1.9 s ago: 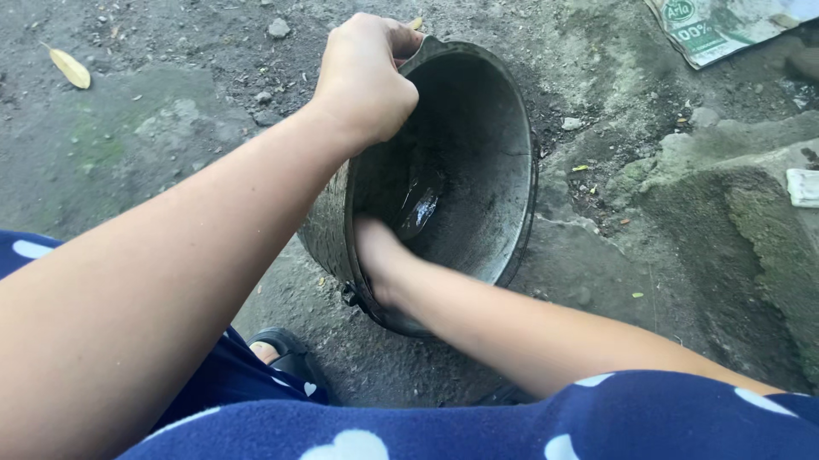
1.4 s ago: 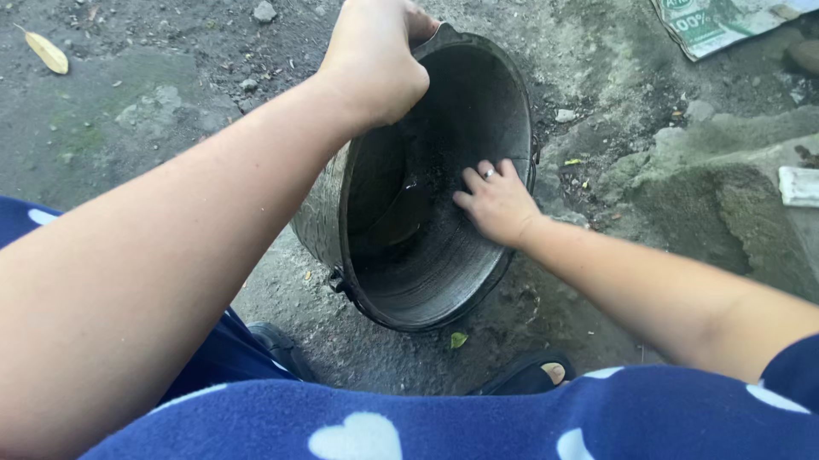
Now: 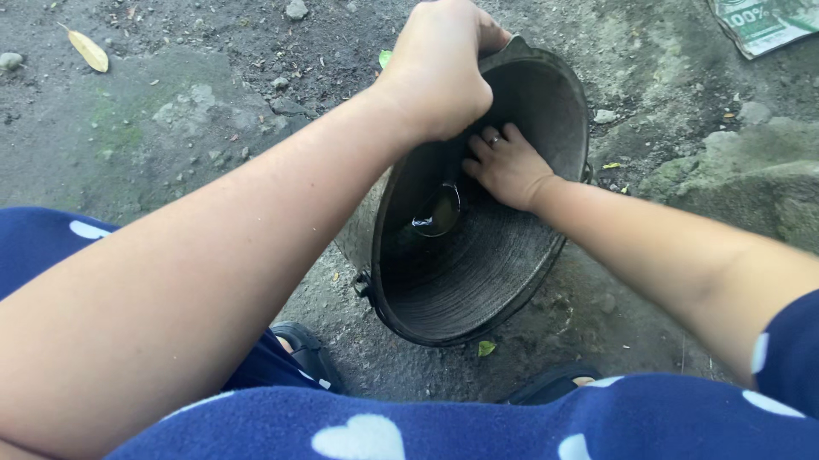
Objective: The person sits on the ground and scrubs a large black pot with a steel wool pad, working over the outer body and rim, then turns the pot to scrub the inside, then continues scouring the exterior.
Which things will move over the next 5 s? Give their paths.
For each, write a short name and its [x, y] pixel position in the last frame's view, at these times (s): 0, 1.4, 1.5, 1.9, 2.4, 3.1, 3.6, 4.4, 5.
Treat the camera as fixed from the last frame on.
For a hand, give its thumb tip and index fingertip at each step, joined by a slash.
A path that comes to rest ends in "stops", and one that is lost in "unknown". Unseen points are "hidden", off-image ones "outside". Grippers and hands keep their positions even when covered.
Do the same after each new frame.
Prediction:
large black metal pot: [463, 194] [441, 174] [445, 174] [448, 179] [447, 175] [456, 182] [474, 195] [465, 193] [448, 174]
left hand: [462, 75]/[499, 35] [424, 52]/[447, 5] [425, 57]/[452, 11] [430, 60]/[458, 14] [437, 54]/[458, 12] [447, 59]/[479, 14] [474, 71]/[518, 41] [474, 61]/[514, 32] [441, 44]/[467, 4]
right hand: [487, 183]/[475, 174] [425, 288]/[428, 286] [494, 268]/[486, 253] [383, 242]/[379, 244] [507, 245]/[490, 225] [373, 247]/[370, 224] [456, 221]/[450, 198] [521, 206]/[505, 195] [470, 278]/[461, 261]

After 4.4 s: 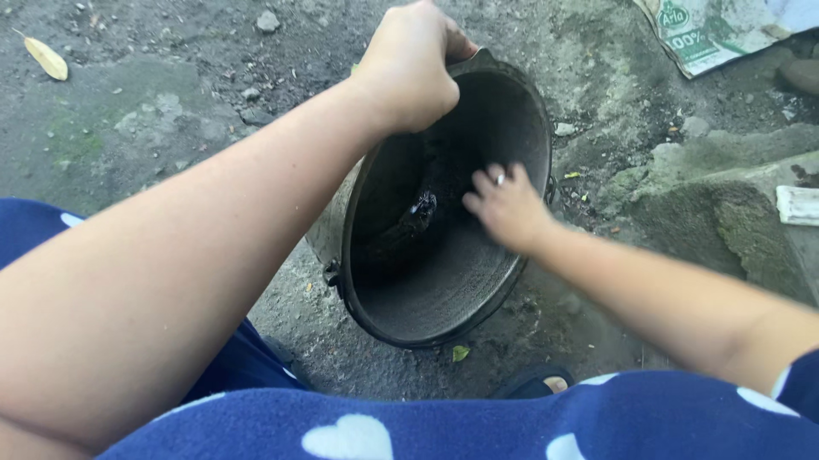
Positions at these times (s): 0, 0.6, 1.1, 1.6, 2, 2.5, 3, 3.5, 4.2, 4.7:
large black metal pot: [431, 199] [415, 181] [408, 163] [404, 152] [389, 187] [406, 184] [401, 173] [402, 178] [416, 187] [424, 190]
steel wool scouring pad: hidden hidden [389, 271] [399, 212] [381, 172] [435, 238] [467, 278] [381, 234] hidden hidden
left hand: [436, 75]/[471, 49] [405, 59]/[428, 23] [384, 43]/[387, 33] [435, 30]/[411, 28] [408, 61]/[389, 55] [410, 62]/[428, 38] [387, 56]/[390, 51] [396, 61]/[403, 48] [427, 62]/[462, 33] [442, 71]/[476, 44]
right hand: [487, 213]/[472, 202] [440, 283]/[431, 266] [375, 289]/[370, 274] [373, 244]/[385, 197] [390, 122]/[364, 111] [452, 276]/[453, 264] [463, 289]/[461, 271] [369, 184]/[352, 197] [482, 211]/[471, 192] [423, 263]/[410, 238]

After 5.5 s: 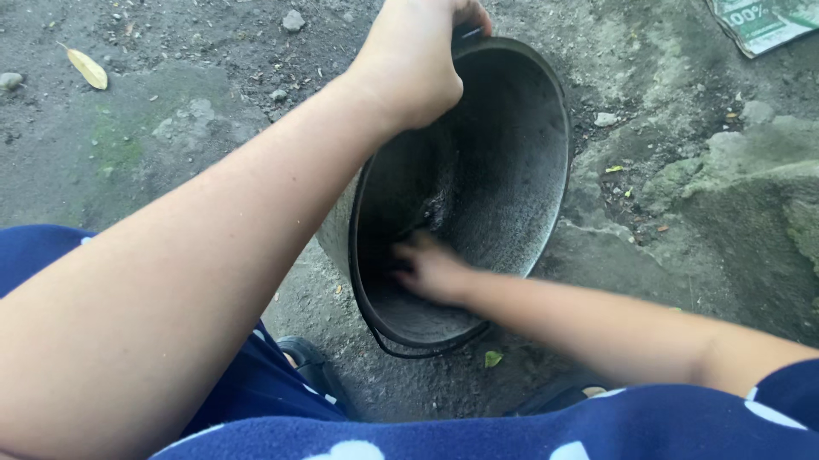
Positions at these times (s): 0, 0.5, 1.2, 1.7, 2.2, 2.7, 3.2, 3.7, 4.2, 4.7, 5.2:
large black metal pot: [445, 194] [458, 206] [444, 193] [434, 185] [429, 174] [422, 199] [433, 196] [449, 196] [450, 202] [455, 198] [442, 184]
steel wool scouring pad: hidden hidden hidden [393, 304] [393, 262] [422, 203] [406, 206] hidden hidden hidden [386, 237]
left hand: [444, 76]/[483, 39] [444, 77]/[492, 44] [433, 65]/[473, 31] [419, 58]/[454, 25] [413, 45]/[418, 29] [425, 74]/[428, 52] [441, 57]/[457, 30] [466, 63]/[498, 36] [463, 68]/[507, 36] [462, 70]/[512, 37] [453, 48]/[484, 20]
right hand: [406, 265]/[397, 237] [388, 244]/[388, 229] [490, 243]/[487, 221] [378, 257]/[372, 256] [379, 271]/[373, 240] [384, 187]/[388, 153] [418, 153]/[373, 164] [508, 224]/[488, 210] [376, 259]/[366, 241] [462, 154]/[453, 141] [373, 205]/[364, 187]

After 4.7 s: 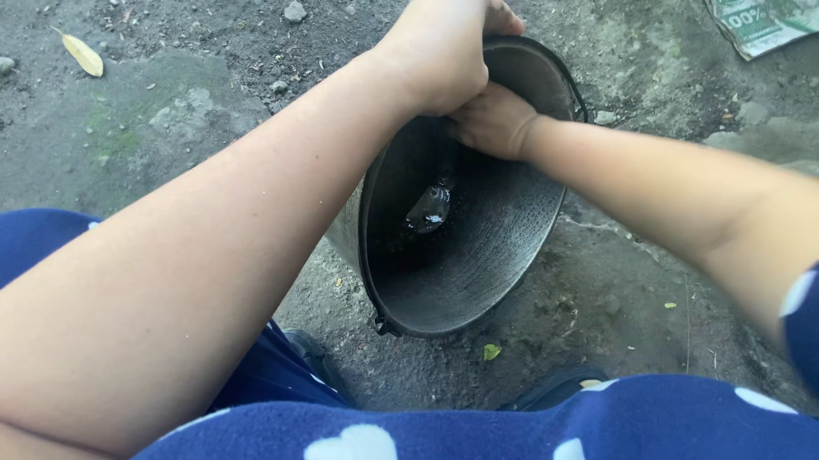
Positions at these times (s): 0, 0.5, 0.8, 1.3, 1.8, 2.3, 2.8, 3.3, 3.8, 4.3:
large black metal pot: [456, 187] [442, 173] [434, 161] [454, 187] [457, 164] [454, 167] [463, 165] [459, 161] [462, 172] [445, 158]
steel wool scouring pad: hidden [386, 226] [408, 194] hidden hidden hidden hidden hidden hidden hidden
left hand: [465, 56]/[516, 23] [456, 34]/[488, 6] outside/[453, 12] [506, 46]/[481, 10] [450, 62]/[481, 22] [447, 57]/[489, 8] [452, 55]/[495, 7] [449, 51]/[490, 13] [444, 56]/[490, 7] [428, 42]/[445, 21]
right hand: [460, 144]/[452, 131] [374, 193]/[363, 175] [370, 216]/[372, 152] [448, 96]/[401, 92] [485, 177]/[465, 161] [369, 226]/[365, 210] [474, 162]/[457, 142] [387, 248]/[388, 220] [397, 231]/[397, 211] [475, 243]/[462, 227]

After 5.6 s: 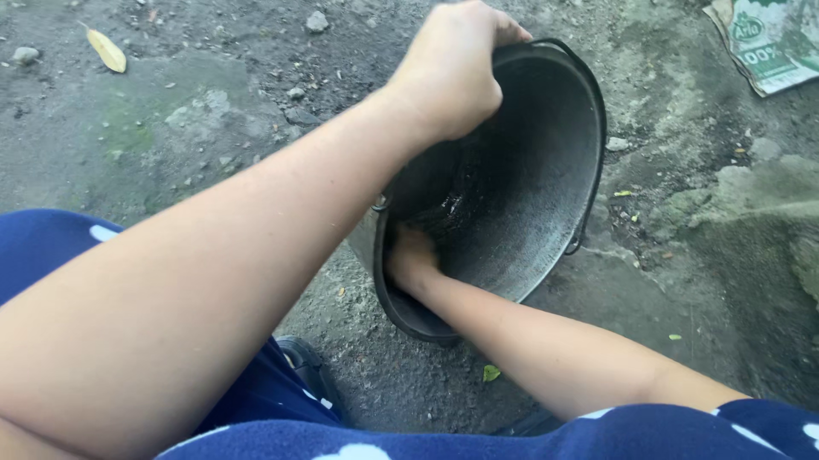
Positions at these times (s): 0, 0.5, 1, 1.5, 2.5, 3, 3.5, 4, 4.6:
large black metal pot: [480, 190] [480, 182] [483, 190] [464, 161] [443, 184] [466, 211] [467, 211] [472, 209] [453, 186]
steel wool scouring pad: hidden hidden hidden [445, 297] [421, 257] hidden hidden hidden [476, 266]
left hand: [473, 71]/[522, 32] [471, 71]/[519, 30] [475, 76]/[522, 35] [455, 31]/[470, 13] [454, 78]/[480, 35] [485, 82]/[536, 51] [492, 80]/[541, 53] [487, 84]/[543, 53] [478, 73]/[500, 28]
right hand: [399, 236]/[396, 218] [477, 193]/[462, 179] [379, 226]/[378, 218] [438, 315]/[420, 278] [421, 222]/[394, 212] [498, 228]/[481, 207] [436, 259]/[428, 245] [395, 257]/[397, 227] [436, 199]/[407, 218]

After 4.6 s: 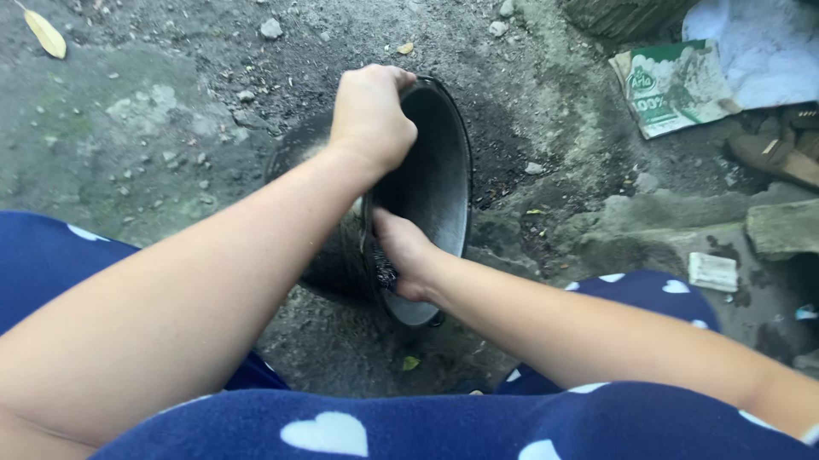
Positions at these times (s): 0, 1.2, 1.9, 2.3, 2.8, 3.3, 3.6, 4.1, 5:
large black metal pot: [371, 202] [370, 211] [345, 211] [366, 239] [373, 236] [362, 243] [361, 251] [325, 237] [385, 258]
steel wool scouring pad: [384, 270] [388, 299] [383, 298] [431, 232] [475, 172] [480, 151] [427, 188] [304, 166] [431, 157]
left hand: [393, 112]/[412, 78] [309, 170]/[305, 106] [293, 172]/[282, 106] [292, 192]/[285, 145] [431, 232]/[390, 225] [418, 215]/[389, 230] [376, 176]/[356, 200] [259, 136]/[263, 154] [355, 187]/[349, 207]
right hand: [353, 212]/[329, 226] [370, 323]/[363, 300] [364, 319]/[360, 295] [428, 274]/[410, 241] [478, 216]/[459, 179] [450, 192]/[459, 135] [418, 159]/[413, 149] [327, 205]/[329, 194] [415, 125]/[419, 134]

